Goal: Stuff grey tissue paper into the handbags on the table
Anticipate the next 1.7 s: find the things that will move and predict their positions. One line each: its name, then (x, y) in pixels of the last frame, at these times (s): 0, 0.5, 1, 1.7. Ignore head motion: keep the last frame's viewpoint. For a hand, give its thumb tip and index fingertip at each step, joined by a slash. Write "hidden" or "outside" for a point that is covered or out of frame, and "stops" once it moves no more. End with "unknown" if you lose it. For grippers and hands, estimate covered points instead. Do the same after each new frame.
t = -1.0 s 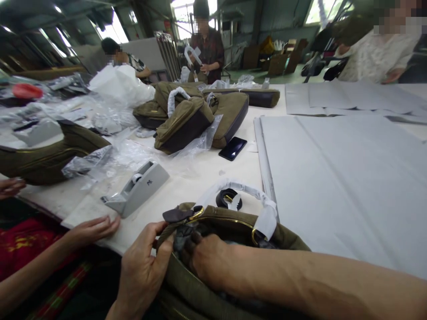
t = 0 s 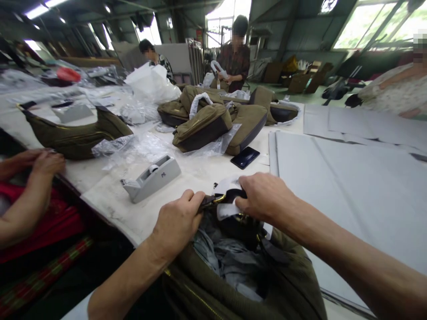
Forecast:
olive green handbag: (240, 271) (240, 277) (227, 233) (231, 223)
coiled black strap: (232, 203) (219, 265) (226, 248) (236, 226)
left hand: (199, 211)/(204, 201) (191, 216)/(192, 206) (185, 211)/(182, 197) (226, 217)/(236, 205)
right hand: (241, 196)/(244, 194) (228, 265)/(229, 259) unknown

